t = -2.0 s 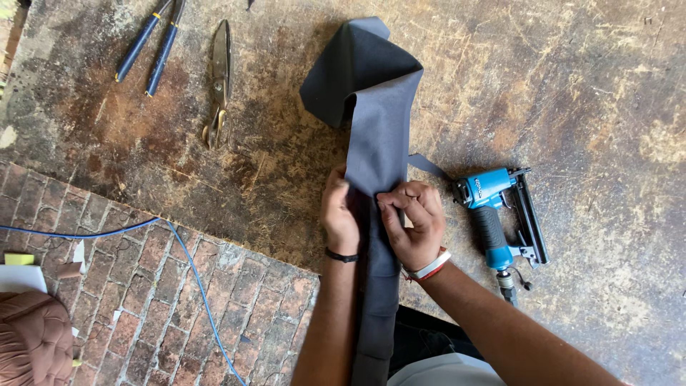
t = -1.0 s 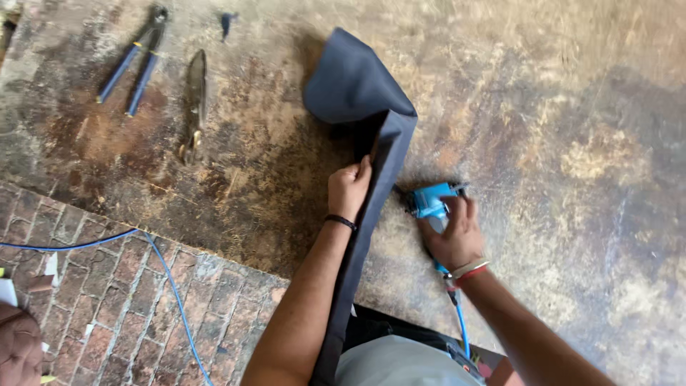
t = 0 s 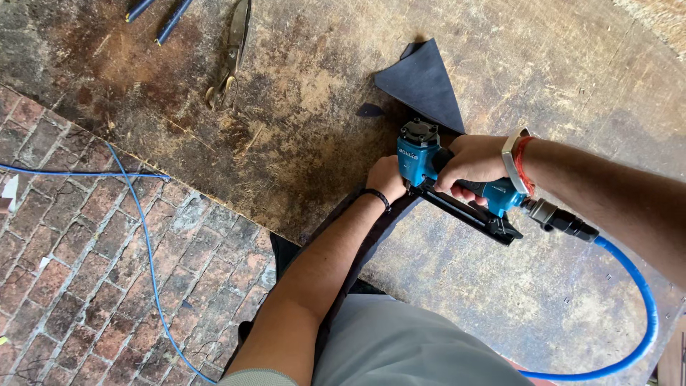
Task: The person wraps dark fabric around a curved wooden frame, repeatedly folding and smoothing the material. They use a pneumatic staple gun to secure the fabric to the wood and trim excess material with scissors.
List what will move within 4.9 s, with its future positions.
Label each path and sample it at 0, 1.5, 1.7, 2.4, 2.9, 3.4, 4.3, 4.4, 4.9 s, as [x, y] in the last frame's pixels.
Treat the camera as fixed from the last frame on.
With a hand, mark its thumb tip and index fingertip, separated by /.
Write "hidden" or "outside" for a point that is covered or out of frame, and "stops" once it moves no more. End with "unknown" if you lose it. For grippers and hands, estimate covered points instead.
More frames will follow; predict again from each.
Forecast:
curved wooden frame wrapped in dark fabric: [370, 244] [275, 196] [274, 201] [262, 206] [263, 226] [289, 214] [297, 223] [302, 220] [307, 219]
blue pneumatic staple gun: [456, 182] [467, 211] stops
left hand: [411, 170]/[405, 173] [323, 184]/[317, 149] [310, 196]/[303, 156] [221, 244]/[219, 192] [287, 247]/[284, 197] [333, 210]/[326, 173] [369, 106]/[377, 121] [376, 117]/[381, 133] [359, 100]/[359, 112]
right hand: [437, 189]/[449, 194] [341, 186]/[340, 146] [323, 187]/[335, 140] [288, 199]/[291, 151] [329, 223]/[351, 194] [443, 126]/[425, 134] [406, 167]/[396, 169] [419, 166]/[401, 158] [428, 166]/[450, 145]

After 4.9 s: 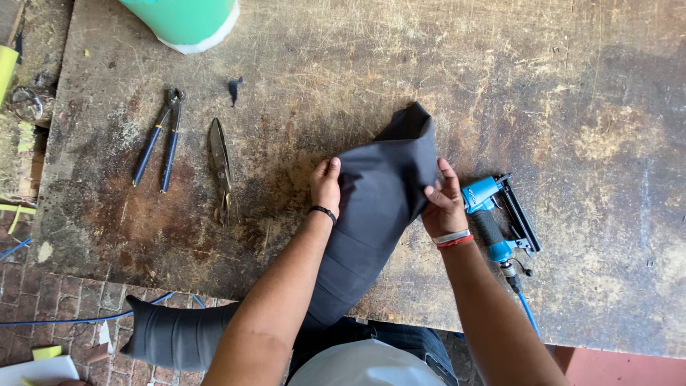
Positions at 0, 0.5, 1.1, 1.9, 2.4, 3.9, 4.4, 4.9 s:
curved wooden frame wrapped in dark fabric: [334, 281] [338, 286] [322, 295] [322, 299] [322, 299] [325, 302] [326, 295] [319, 293]
left hand: [337, 151]/[343, 160] [341, 155]/[344, 162] [355, 176]/[359, 171] [365, 213]/[371, 193] [363, 204]/[359, 204] [365, 219]/[361, 188] [356, 213]/[351, 189] [353, 198]/[356, 192]
right hand: [425, 186]/[438, 156] [413, 179]/[442, 162] [423, 214]/[423, 205] [391, 217]/[396, 213] [403, 221]/[409, 218] [416, 204]/[442, 193] [419, 172]/[427, 156] [405, 214]/[411, 193]

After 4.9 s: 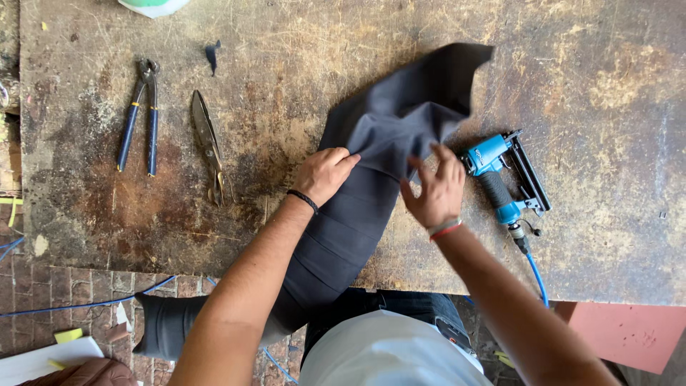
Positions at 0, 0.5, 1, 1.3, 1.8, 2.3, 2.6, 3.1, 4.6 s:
curved wooden frame wrapped in dark fabric: [324, 266] [325, 266] [327, 259] [327, 256] [333, 242] [323, 233] [315, 233] [302, 250] [302, 276]
left hand: [352, 165]/[355, 158] [337, 164]/[340, 161] [361, 192]/[356, 162] [378, 187]/[379, 158] [382, 200]/[386, 174] [373, 200]/[374, 169] [276, 253]/[267, 237] [175, 307]/[121, 309] [281, 288]/[288, 262]
right hand: [408, 178]/[415, 155] [403, 183]/[406, 182] [399, 177]/[400, 172] [409, 167]/[435, 139] [419, 171]/[428, 161] [393, 184]/[379, 161] [355, 199]/[349, 170] [328, 229]/[321, 195] [327, 256]/[324, 213]

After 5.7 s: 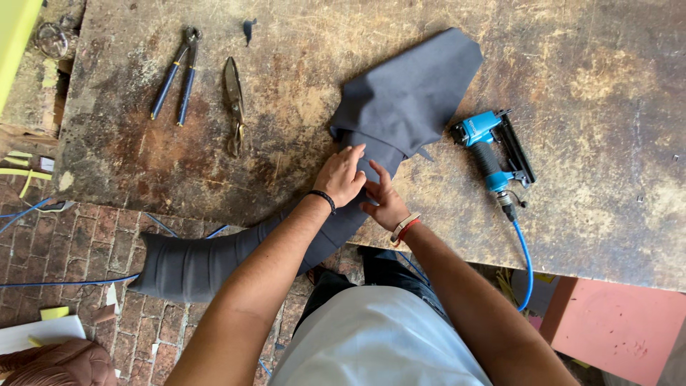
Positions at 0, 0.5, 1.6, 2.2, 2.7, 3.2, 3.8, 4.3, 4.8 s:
curved wooden frame wrapped in dark fabric: [327, 220] [343, 207] [346, 207] [340, 202] [339, 207] [338, 206] [336, 205] [336, 213] [339, 216]
left hand: [359, 170]/[361, 141] [382, 141]/[380, 122] [381, 129]/[378, 121] [358, 130]/[356, 99] [348, 158]/[347, 136] [372, 108]/[376, 94] [333, 138]/[332, 122] [350, 137]/[352, 130] [372, 142]/[375, 131]
right hand: [357, 206]/[368, 157] [371, 191]/[371, 160] [409, 145]/[414, 126] [372, 138]/[401, 99] [378, 142]/[392, 103] [366, 137]/[385, 105] [380, 127]/[394, 92] [396, 151]/[397, 138] [410, 142]/[435, 122]

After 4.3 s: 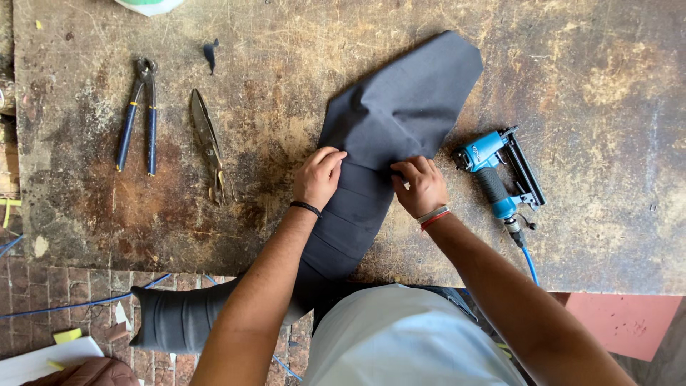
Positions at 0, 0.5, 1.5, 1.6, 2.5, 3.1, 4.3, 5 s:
curved wooden frame wrapped in dark fabric: [334, 249] [338, 251] [331, 241] [326, 239] [291, 183] [268, 185] [273, 183] [267, 180]
left hand: [341, 161]/[343, 153] [365, 166]/[368, 154] [349, 258]/[346, 203] [345, 264]/[337, 211] [267, 234]/[261, 192] [312, 150]/[315, 106] [305, 153]/[315, 133] [315, 139]/[302, 94]
right hand: [393, 176]/[393, 162] [408, 164]/[433, 136] [399, 174]/[402, 162] [398, 171]/[400, 161] [342, 126]/[349, 112] [327, 121]/[335, 114] [327, 122]/[325, 118] [318, 128]/[321, 115]

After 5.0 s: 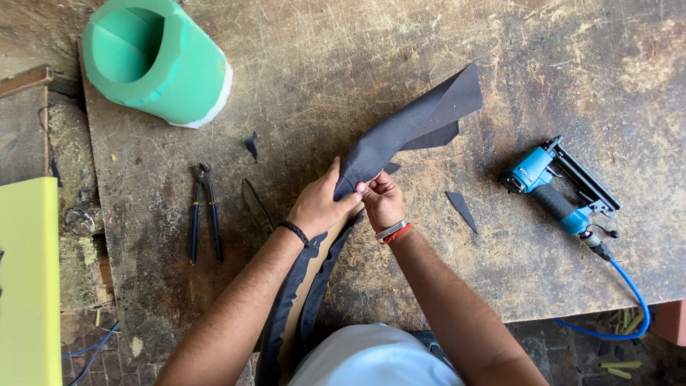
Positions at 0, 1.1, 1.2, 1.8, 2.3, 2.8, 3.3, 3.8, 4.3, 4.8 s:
curved wooden frame wrapped in dark fabric: [322, 241] [330, 247] [327, 245] [337, 251] [396, 291] [405, 277] [438, 262] [437, 260] [446, 267] [455, 268]
blue pneumatic staple gun: [558, 187] [442, 218] [415, 217] [453, 198] [529, 201] stops
left hand: [358, 193]/[337, 155] [355, 187]/[335, 150] [351, 188]/[336, 151] [378, 212]/[354, 160] [424, 236]/[392, 186] [385, 221]/[385, 202] [403, 211]/[405, 197] [390, 211]/[395, 203] [389, 189]/[405, 178] [426, 153]/[432, 165]
right hand: [358, 181]/[358, 169] [435, 232]/[439, 219] [406, 230]/[410, 224] [445, 218]/[453, 192] [419, 196]/[414, 196] [450, 190]/[439, 183] [436, 215]/[439, 166] [423, 229]/[434, 179] [423, 231]/[415, 201] [441, 220]/[472, 163]

